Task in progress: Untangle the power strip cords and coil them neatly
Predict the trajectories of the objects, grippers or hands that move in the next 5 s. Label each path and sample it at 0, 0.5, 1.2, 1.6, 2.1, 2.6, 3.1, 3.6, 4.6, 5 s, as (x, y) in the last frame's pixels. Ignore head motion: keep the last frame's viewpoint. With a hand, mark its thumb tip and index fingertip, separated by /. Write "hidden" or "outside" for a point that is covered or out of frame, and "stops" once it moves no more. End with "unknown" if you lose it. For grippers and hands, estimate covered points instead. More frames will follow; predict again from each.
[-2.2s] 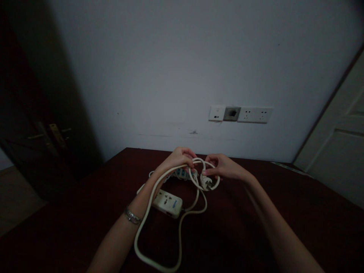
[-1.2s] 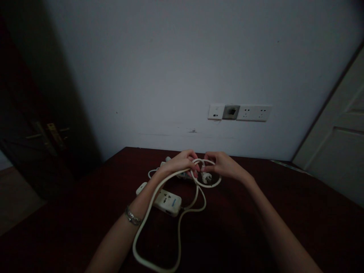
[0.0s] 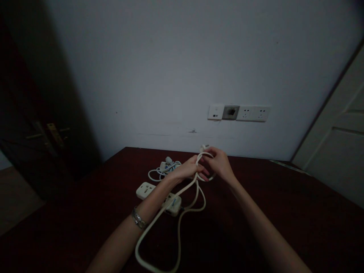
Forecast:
white power strip with thick cream cord and plug: (195, 179) (188, 173) (196, 178) (196, 179) (202, 196) (206, 200) (208, 199) (214, 201) (192, 177) (195, 172)
left hand: (206, 169)/(209, 161) (196, 149)/(204, 155) (200, 151)/(205, 156) (213, 165)/(213, 173) (219, 169)/(219, 175) (215, 174)/(218, 177) (217, 174)/(219, 173) (220, 176)/(224, 177) (209, 176)/(212, 175) (184, 177)/(188, 177)
right hand: (204, 156)/(203, 155) (200, 154)/(195, 152) (203, 149)/(191, 151) (207, 148)/(202, 151) (210, 152)/(208, 152) (210, 155)/(212, 151) (213, 146)/(216, 142) (220, 133)/(216, 133) unknown

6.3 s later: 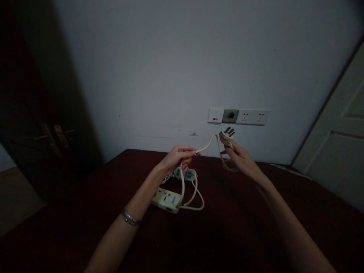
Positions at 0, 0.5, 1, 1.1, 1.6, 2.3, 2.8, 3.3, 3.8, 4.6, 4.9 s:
white power strip with thick cream cord and plug: (183, 173) (195, 173) (202, 175) (203, 172) (202, 170) (199, 172) (198, 177) (207, 189) (201, 172) (193, 166) (191, 166)
left hand: (196, 154)/(201, 156) (200, 181)/(215, 164) (206, 185)/(210, 183) (207, 179)/(209, 181) (207, 164)/(210, 162) (209, 165)/(212, 158) (207, 161)/(210, 168) (222, 205)/(229, 208) (205, 170)/(204, 171) (197, 160)/(196, 162) (192, 152)/(191, 159)
right hand: (225, 147)/(218, 143) (224, 152)/(216, 148) (245, 145)/(240, 143) (245, 145)/(241, 145) (221, 144)/(222, 151) (217, 147)/(216, 153) (224, 156)/(221, 170) (225, 122)/(227, 132) (235, 142)/(234, 148) (219, 153)/(216, 154) (220, 151)/(216, 162)

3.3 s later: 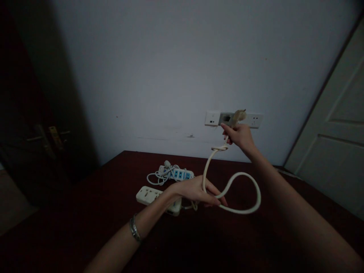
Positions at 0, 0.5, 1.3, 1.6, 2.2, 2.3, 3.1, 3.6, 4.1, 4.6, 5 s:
white power strip with thick cream cord and plug: (205, 190) (199, 174) (192, 167) (190, 167) (192, 173) (193, 175) (196, 181) (195, 181) (198, 185) (206, 188) (192, 189)
left hand: (220, 205)/(226, 207) (204, 171)/(203, 172) (195, 161)/(194, 164) (191, 154)/(190, 161) (193, 162)/(188, 169) (196, 165)/(188, 172) (202, 174)/(200, 182) (198, 166)/(202, 160) (198, 178)/(207, 167) (208, 183)/(211, 164) (205, 164)/(209, 160)
right hand: (222, 125)/(224, 134) (231, 145)/(231, 150) (216, 154)/(213, 155) (217, 153)/(213, 164) (213, 151)/(213, 158) (212, 151)/(213, 156) (207, 163)/(206, 161) (208, 160)/(208, 159) (212, 154)/(212, 152) (226, 148)/(225, 151) (217, 152)/(218, 151)

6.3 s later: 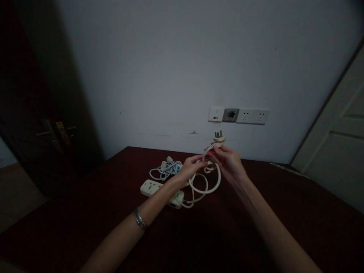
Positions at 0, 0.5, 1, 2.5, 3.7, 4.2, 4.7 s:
white power strip with thick cream cord and plug: (192, 186) (197, 191) (197, 189) (188, 182) (203, 182) (211, 206) (217, 225)
left hand: (210, 165)/(212, 159) (214, 177)/(217, 165) (215, 178)/(215, 157) (191, 155)/(193, 156) (204, 185)/(200, 190) (208, 220)/(202, 227) (214, 245)/(205, 248)
right hand: (213, 147)/(213, 146) (221, 145)/(218, 142) (244, 137)/(243, 136) (248, 135)/(247, 134) (224, 125)/(228, 123) (248, 130)/(258, 126) (257, 136)/(269, 133)

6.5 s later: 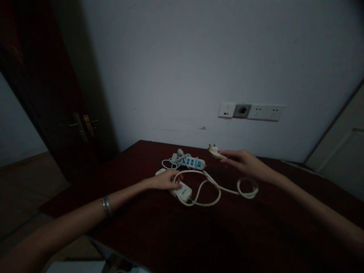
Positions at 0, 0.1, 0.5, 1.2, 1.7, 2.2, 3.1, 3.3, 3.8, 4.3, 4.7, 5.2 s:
white power strip with thick cream cord and plug: (204, 177) (206, 179) (206, 183) (207, 186) (209, 186) (208, 189) (207, 185) (208, 183) (204, 184) (204, 183) (202, 185) (202, 190)
left hand: (182, 186)/(182, 182) (182, 184)/(183, 182) (183, 181)/(182, 184) (200, 177)/(198, 178) (204, 173)/(200, 175) (206, 174)/(205, 177) (206, 178)/(204, 176) (205, 168)/(201, 168) (208, 172)/(203, 169) (200, 168)/(204, 166) (201, 186)/(210, 180) (211, 182)/(209, 182)

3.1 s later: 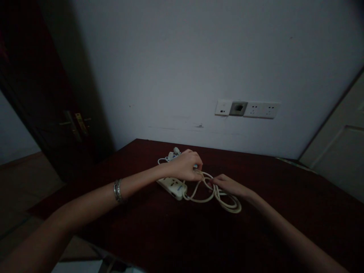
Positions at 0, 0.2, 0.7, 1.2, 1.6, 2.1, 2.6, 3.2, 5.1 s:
left hand: (201, 176)/(200, 174) (199, 167)/(196, 166) (203, 170)/(198, 167) (195, 166)/(199, 165) (197, 185)/(205, 179) (207, 180)/(205, 180) (210, 182)/(203, 182) (209, 180)/(200, 183) (195, 171)/(201, 169)
right hand: (209, 181)/(212, 191) (209, 180)/(211, 189) (208, 179)/(204, 167) (202, 173)/(200, 170) (204, 169)/(202, 167) (210, 166)/(206, 163) (205, 150)/(202, 146) (234, 133)/(224, 130) (271, 149)/(276, 140)

